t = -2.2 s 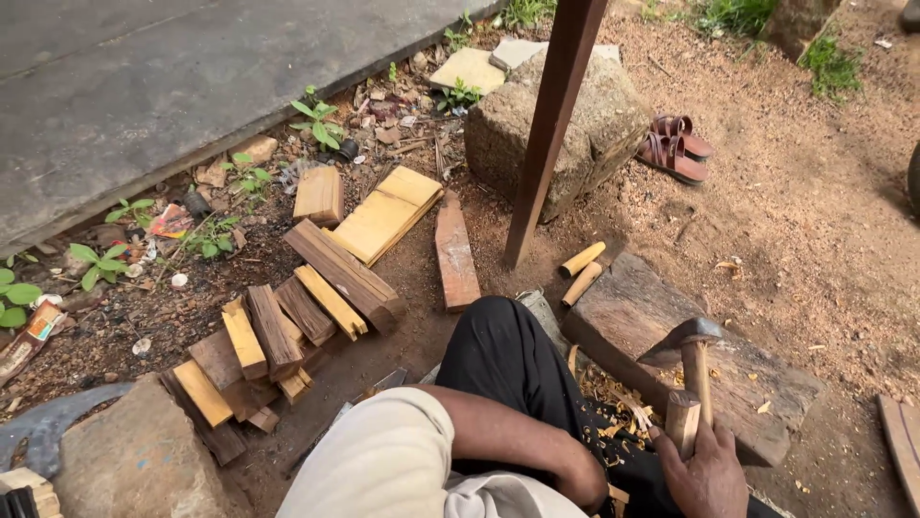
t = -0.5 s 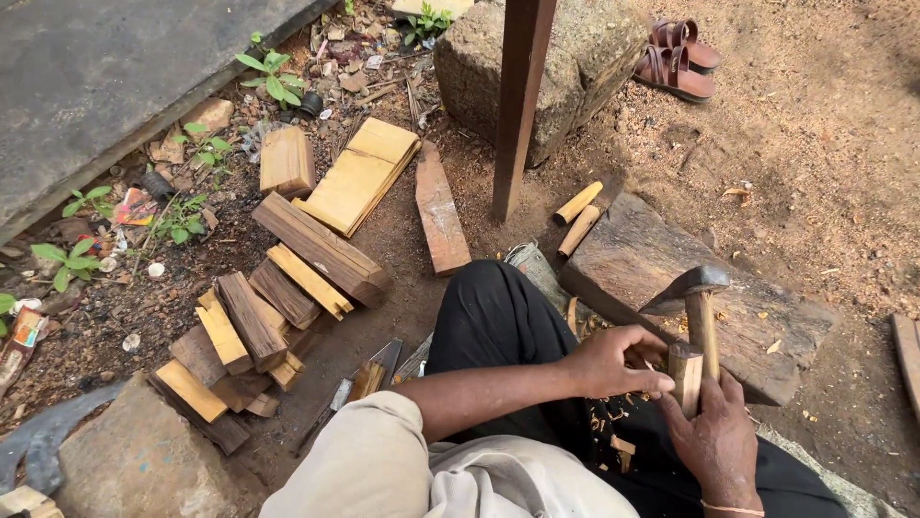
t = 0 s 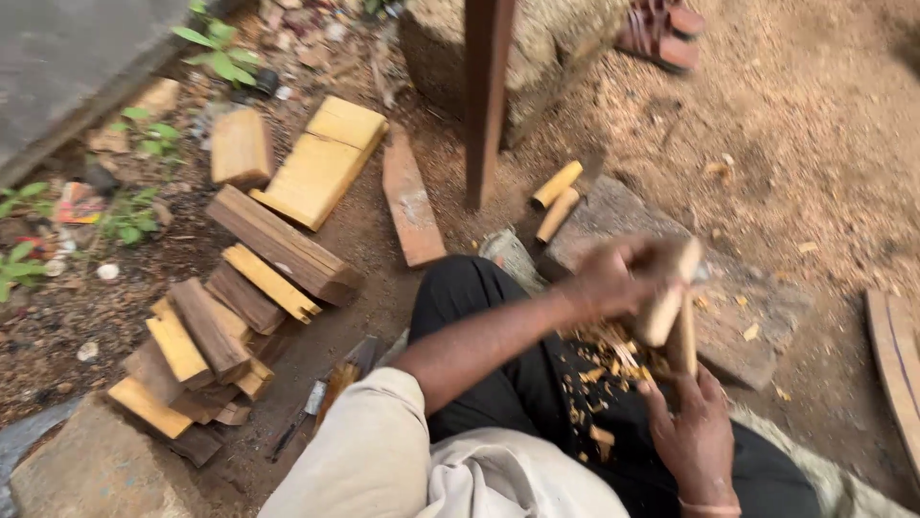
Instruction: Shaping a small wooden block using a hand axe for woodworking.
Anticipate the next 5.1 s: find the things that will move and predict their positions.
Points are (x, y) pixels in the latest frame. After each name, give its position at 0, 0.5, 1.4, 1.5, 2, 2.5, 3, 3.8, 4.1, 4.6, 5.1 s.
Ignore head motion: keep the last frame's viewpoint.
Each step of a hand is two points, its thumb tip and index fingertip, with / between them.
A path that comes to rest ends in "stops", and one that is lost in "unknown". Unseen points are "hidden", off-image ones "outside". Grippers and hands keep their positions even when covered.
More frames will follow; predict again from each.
small faceted wooden block: (667, 291) (627, 200) (584, 198) (581, 198) (611, 214) (636, 283) (627, 294) (627, 292) (620, 291) stops
hand axe (adze) with wooden handle: (683, 342) (674, 344) (674, 349) (673, 351) (681, 359) (677, 365) (756, 346) (720, 324) (710, 329) (721, 333) (713, 334)
left hand: (673, 287)/(677, 256) (616, 182)/(632, 171) (572, 169)/(582, 184) (567, 171)/(582, 187) (592, 185)/(598, 185) (647, 243)/(660, 252) (645, 262)/(650, 270) (645, 260)/(644, 267) (641, 259)/(643, 270) (636, 255)/(640, 266) (637, 252)/(640, 263)
right hand: (642, 387)/(666, 374) (637, 395)/(654, 384) (641, 398)/(645, 362) (642, 399)/(645, 363) (649, 407)/(654, 368) (653, 397)/(691, 339) (708, 385)/(771, 321) (695, 368)/(749, 303) (690, 367)/(761, 314) (694, 364)/(753, 305) (684, 373)/(734, 310)

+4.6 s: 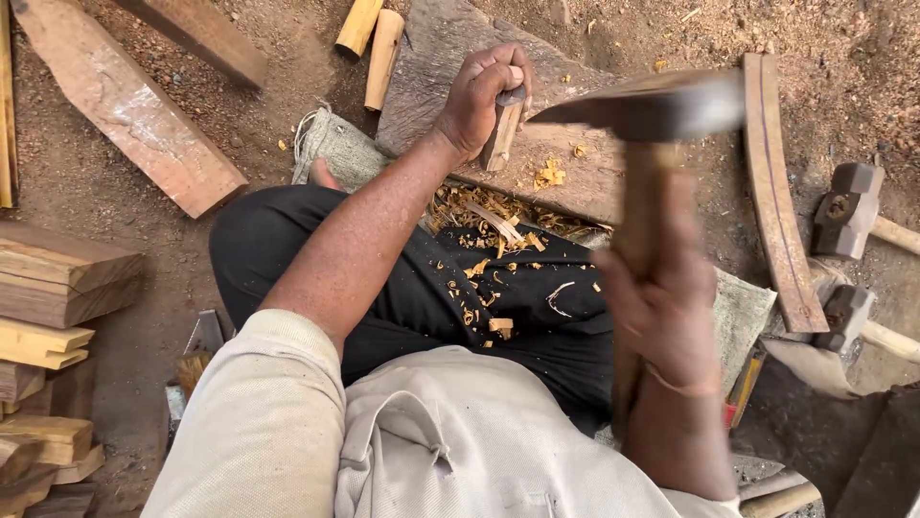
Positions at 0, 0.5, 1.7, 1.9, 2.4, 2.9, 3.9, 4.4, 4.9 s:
small faceted wooden block: (503, 131) (506, 123) (507, 114) (501, 112) (524, 120) (543, 116) (560, 128) (555, 123) (544, 115)
hand axe (adze) with wooden handle: (643, 209) (628, 195) (556, 213) (565, 218) (578, 201) (607, 196) (622, 220) (623, 220) (623, 213)
left hand: (516, 75)/(524, 90) (517, 67)/(523, 82) (515, 62)/(521, 75) (506, 48)/(515, 55) (546, 65)/(553, 65) (567, 132)/(553, 88) (572, 152)/(581, 73) (570, 151)/(576, 84) (567, 118)/(558, 86)
right hand: (608, 244)/(691, 172) (595, 246)/(657, 162) (542, 239)/(577, 163) (574, 195)/(596, 129) (579, 241)/(610, 174) (590, 245)/(636, 178) (596, 255)/(652, 183) stops

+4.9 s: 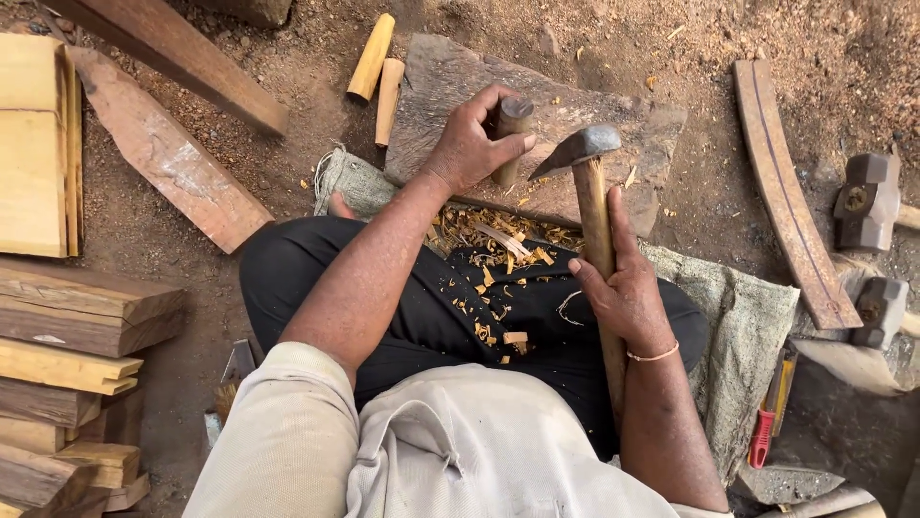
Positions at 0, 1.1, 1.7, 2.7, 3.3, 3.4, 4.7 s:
small faceted wooden block: (510, 138) (501, 149) (500, 151) (506, 150) (506, 158) (505, 162) (502, 155)
hand axe (adze) with wooden handle: (595, 223) (602, 224) (599, 223) (624, 213) (640, 208) (586, 214) (633, 224)
left hand: (531, 139)/(521, 110) (494, 168)/(519, 134) (492, 171)/(517, 136) (518, 111)/(522, 118) (517, 120)/(520, 127) (512, 118)/(513, 125) (505, 112)/(511, 120)
right hand: (571, 265)/(615, 189) (579, 266)/(622, 189) (576, 266)/(621, 190) (592, 268)/(636, 185) (614, 259)/(705, 187) (591, 259)/(656, 179) (587, 268)/(644, 188)

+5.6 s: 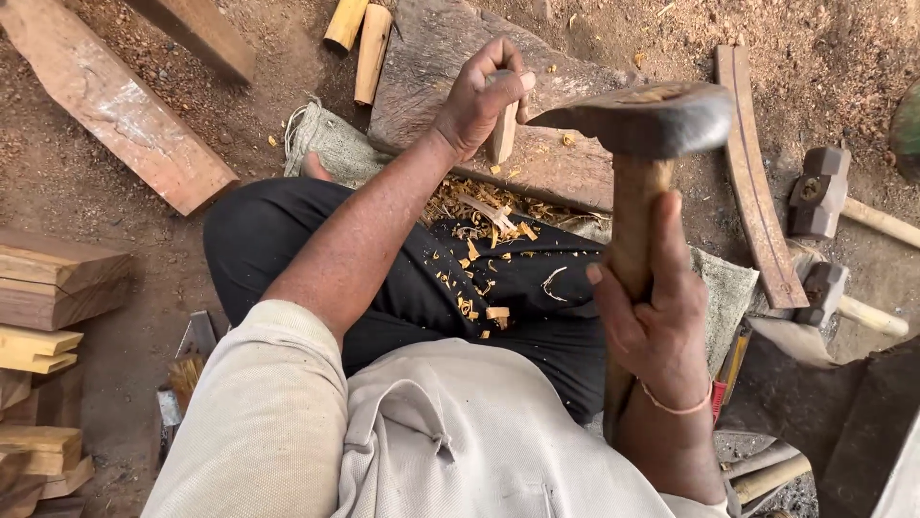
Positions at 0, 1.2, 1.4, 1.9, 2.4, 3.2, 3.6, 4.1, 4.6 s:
small faceted wooden block: (505, 125) (525, 116) (519, 118) (518, 101) (509, 120) (508, 126) stops
hand axe (adze) with wooden handle: (635, 223) (587, 223) (604, 217) (586, 203) (651, 221) (600, 193) (635, 201) (617, 199) (595, 197)
left hand: (527, 82)/(516, 77) (551, 91)/(534, 77) (556, 93)/(526, 80) (528, 59)/(522, 55) (524, 73)/(532, 91) (527, 77)/(532, 97) (529, 78)/(535, 96) (528, 77)/(533, 91) (526, 72)/(533, 88)
right hand: (594, 265)/(654, 194) (569, 255)/(606, 181) (581, 262)/(625, 184) (562, 241)/(602, 158) (598, 258)/(685, 188) (582, 238)/(630, 147) (612, 250)/(695, 165) (590, 241)/(650, 156) (608, 244)/(711, 153)

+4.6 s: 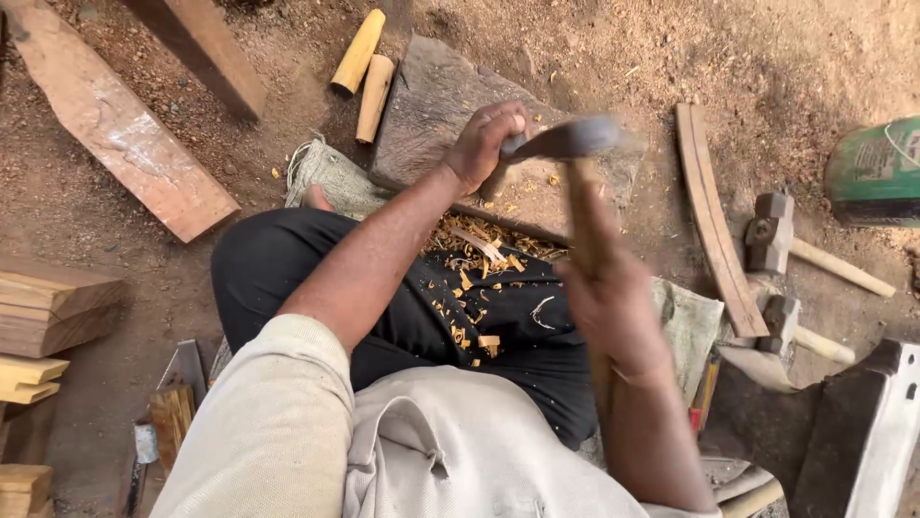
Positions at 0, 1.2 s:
hand axe (adze) with wooden handle: (588, 227) (618, 226)
right hand: (599, 269)/(688, 190) (595, 274)/(647, 198)

